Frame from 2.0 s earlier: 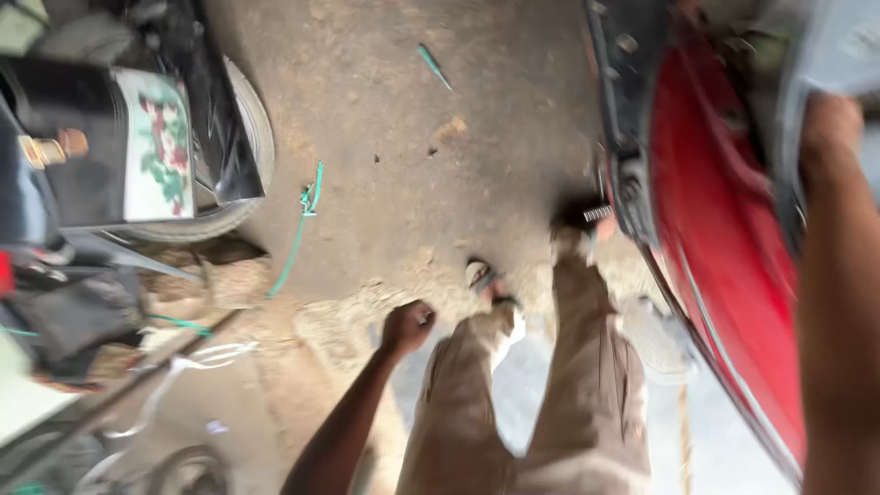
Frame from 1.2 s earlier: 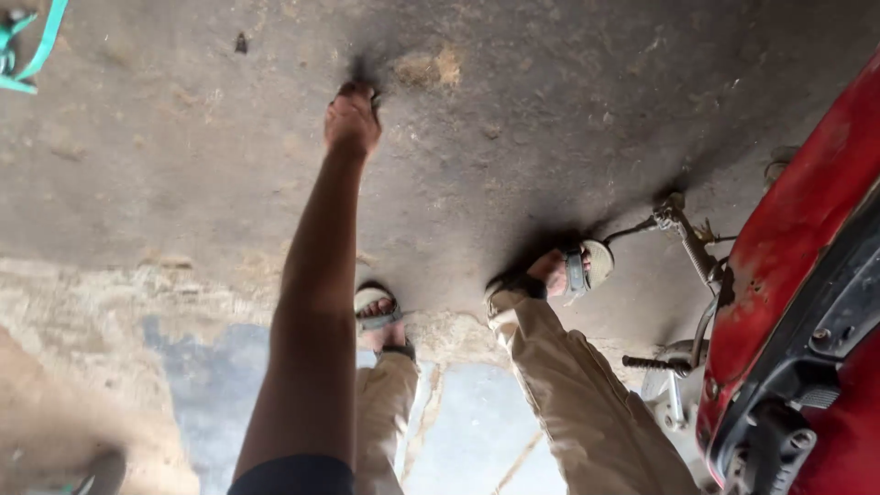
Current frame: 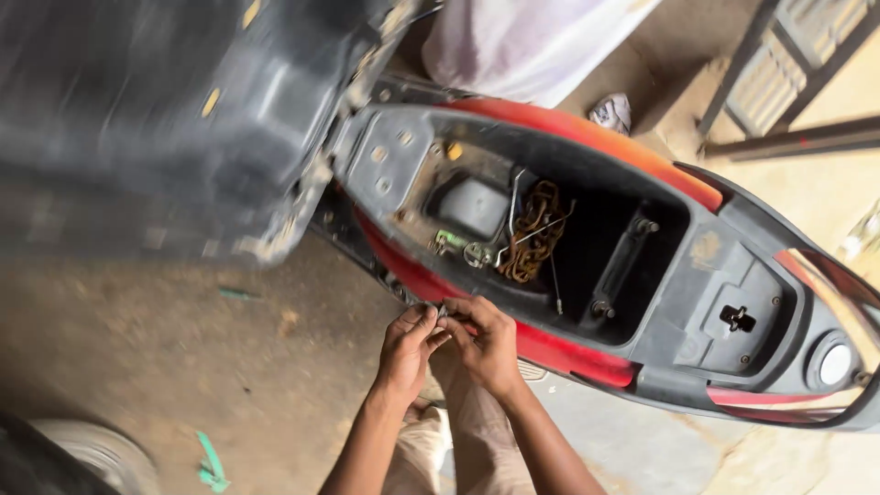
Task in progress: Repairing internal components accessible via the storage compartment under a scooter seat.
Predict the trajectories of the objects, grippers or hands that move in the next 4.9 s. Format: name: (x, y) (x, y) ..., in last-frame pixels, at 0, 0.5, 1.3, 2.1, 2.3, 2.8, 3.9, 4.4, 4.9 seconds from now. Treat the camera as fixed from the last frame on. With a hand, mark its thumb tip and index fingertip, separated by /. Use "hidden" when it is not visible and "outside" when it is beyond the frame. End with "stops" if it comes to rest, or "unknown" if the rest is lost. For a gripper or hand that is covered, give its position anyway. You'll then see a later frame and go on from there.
left hand: (430, 308)/(440, 304) (402, 271)/(400, 272) (340, 279)/(337, 280) (337, 273)/(333, 275) (356, 249)/(352, 249) (413, 118)/(402, 119) stops
right hand: (444, 321)/(449, 302) (452, 143)/(457, 136) (439, 143)/(439, 135) (434, 122)/(443, 128) (437, 123)/(444, 121) (435, 134)/(446, 141) (439, 133)/(448, 130) (439, 133)/(453, 119) (439, 130)/(449, 127)

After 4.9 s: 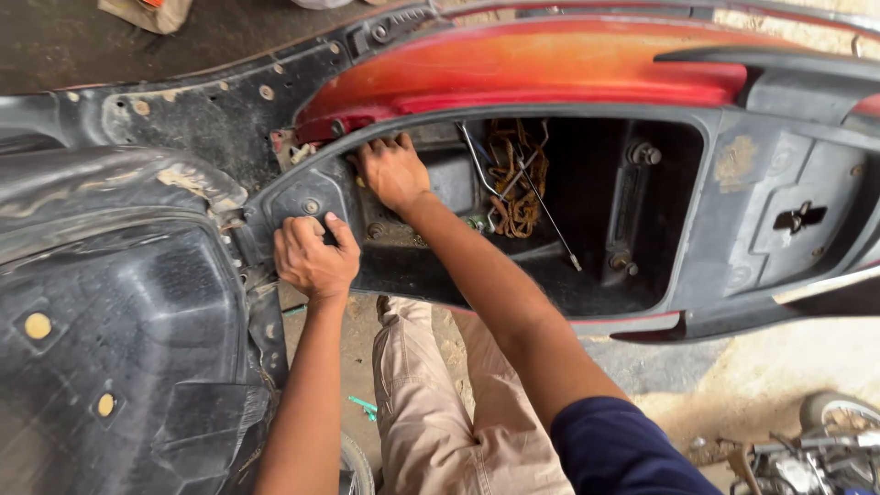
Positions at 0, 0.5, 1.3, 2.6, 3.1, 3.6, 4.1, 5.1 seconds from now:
silver ring spanner: (477, 162) (477, 162) (471, 155) (694, 325) (666, 350) (561, 302) (585, 273) (486, 173)
left hand: (330, 214)/(319, 231) (327, 214)/(316, 232) (330, 211)/(320, 228) (493, 219)/(481, 208) (545, 223)/(521, 203) (419, 268)/(410, 256) (456, 235)/(457, 233) (415, 298)/(423, 292)
right hand: (356, 166)/(363, 148) (356, 170)/(360, 144) (488, 178)/(509, 183) (701, 355)/(699, 380) (661, 371)/(648, 392) (570, 331)/(573, 314) (580, 280)/(588, 287) (421, 315)/(411, 296)

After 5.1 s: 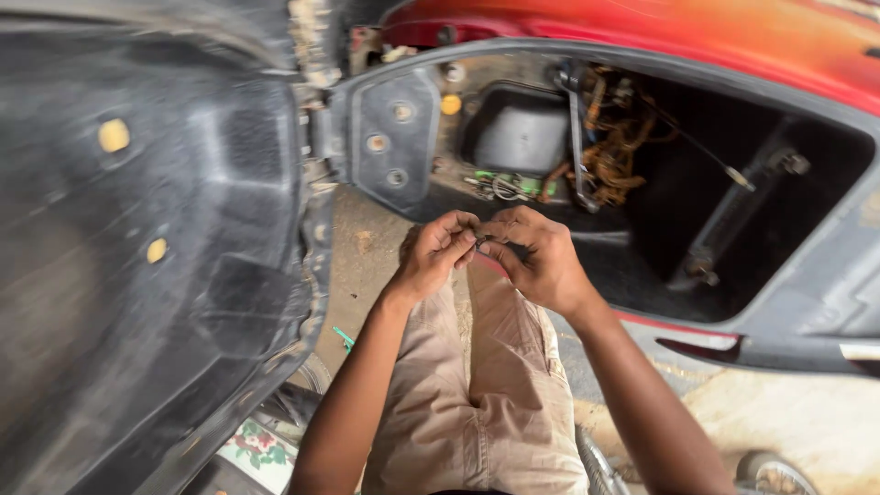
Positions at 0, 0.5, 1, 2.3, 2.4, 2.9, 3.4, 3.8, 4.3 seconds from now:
small metal screw: (477, 241) (399, 184) (392, 179) (390, 173) (390, 173) (393, 174) hidden hidden hidden
left hand: (473, 234)/(481, 230) (397, 240)/(402, 238) (398, 244)/(400, 244) (399, 247)/(398, 244) (400, 248)/(398, 245) (386, 217)/(375, 206) (387, 191)/(384, 180) (393, 195)/(391, 182) (387, 189)/(389, 186)
right hand: (486, 250)/(483, 226) (395, 199)/(394, 182) (383, 188)/(380, 173) (400, 188)/(380, 166) (392, 179)/(381, 162) (393, 181)/(385, 165) (404, 189)/(381, 168) (403, 187)/(393, 173) (410, 204)/(399, 166)

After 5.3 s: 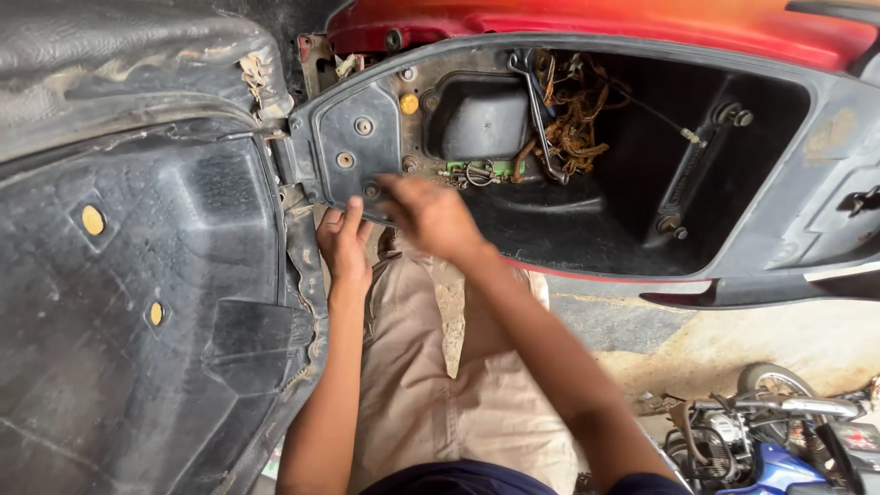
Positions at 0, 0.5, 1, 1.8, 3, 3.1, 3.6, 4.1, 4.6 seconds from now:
small metal screw: hidden hidden (433, 192) (358, 166) (321, 148) (317, 148) (320, 154) (326, 155) (330, 151)
left hand: (357, 197)/(358, 194) (371, 190)/(358, 184) (364, 193)/(352, 187) (398, 234)/(391, 228) (397, 247)/(389, 241) (396, 247)/(389, 241) (342, 183)/(335, 177) (336, 168)/(322, 162) (328, 167)/(316, 155)
right hand: (392, 202)/(389, 179) (466, 199)/(478, 198) (449, 203)/(444, 196) (370, 169)/(364, 157) (327, 151)/(329, 141) (328, 153)/(326, 143) (330, 164)/(327, 154) (333, 168)/(330, 154) (339, 156)/(337, 145)

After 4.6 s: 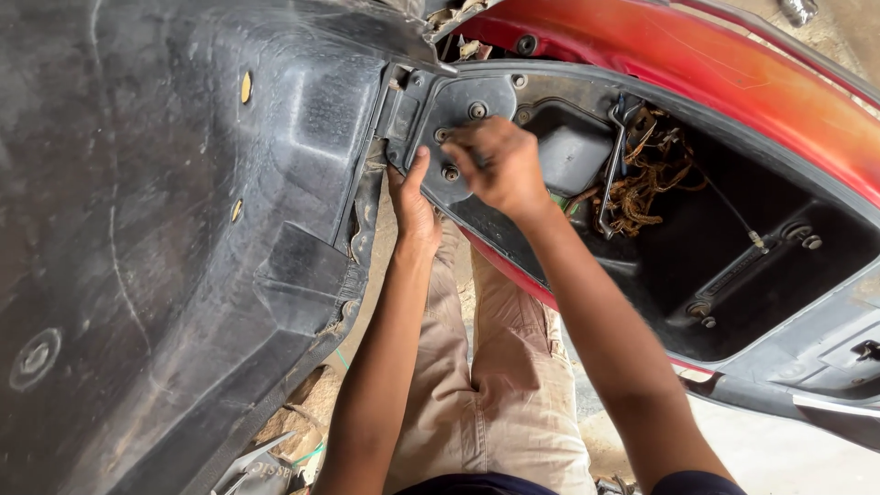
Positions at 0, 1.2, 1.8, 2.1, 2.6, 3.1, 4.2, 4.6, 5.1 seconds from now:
small metal screw: (450, 173) (456, 162) (447, 158) (443, 156) (429, 186) (419, 220) (436, 226) stops
small metal screw: (445, 139) (511, 171) (513, 183) (516, 187) (507, 194) (445, 168) (442, 158) (454, 160) (468, 162)
left hand: (427, 151)/(409, 133) (455, 186)/(441, 164) (455, 144)/(437, 170) (442, 174)/(441, 156) (434, 185)/(424, 181) (418, 221)/(420, 210) (431, 234)/(431, 222) stops
right hand: (451, 147)/(456, 137) (512, 177)/(516, 170) (510, 189)/(516, 182) (512, 192)/(517, 184) (504, 201)/(508, 193) (447, 181)/(454, 172) (438, 170)/(447, 165) (459, 169)/(471, 162) (448, 164)/(470, 160)

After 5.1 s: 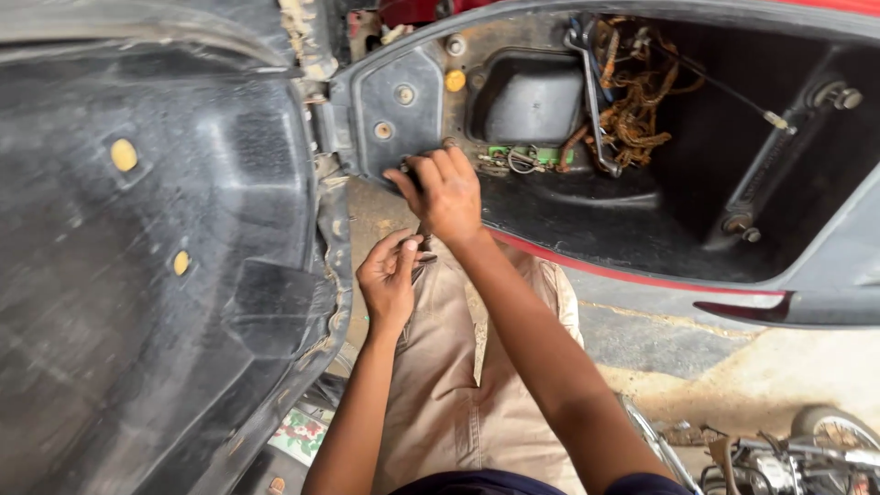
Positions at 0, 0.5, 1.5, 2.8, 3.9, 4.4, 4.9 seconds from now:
keys with green tag: (525, 158) (525, 158) (504, 155) stops
small metal screw: (417, 237) (404, 234) (441, 233) (507, 252) (462, 259) (464, 256) (469, 245)
small metal screw: (406, 165) hidden hidden (540, 255) hidden hidden hidden
left hand: (412, 246)/(409, 233) (399, 235)/(405, 223) (439, 239)/(445, 233) (511, 263)/(508, 253) (458, 267)/(465, 257) (468, 266)/(471, 257) (479, 250)/(486, 243)
right hand: (389, 175)/(405, 162) (435, 242)/(431, 220) (547, 164)/(542, 156) (552, 257)/(539, 256) (556, 171)/(552, 172) (532, 188)/(528, 187) (497, 264)/(497, 250)

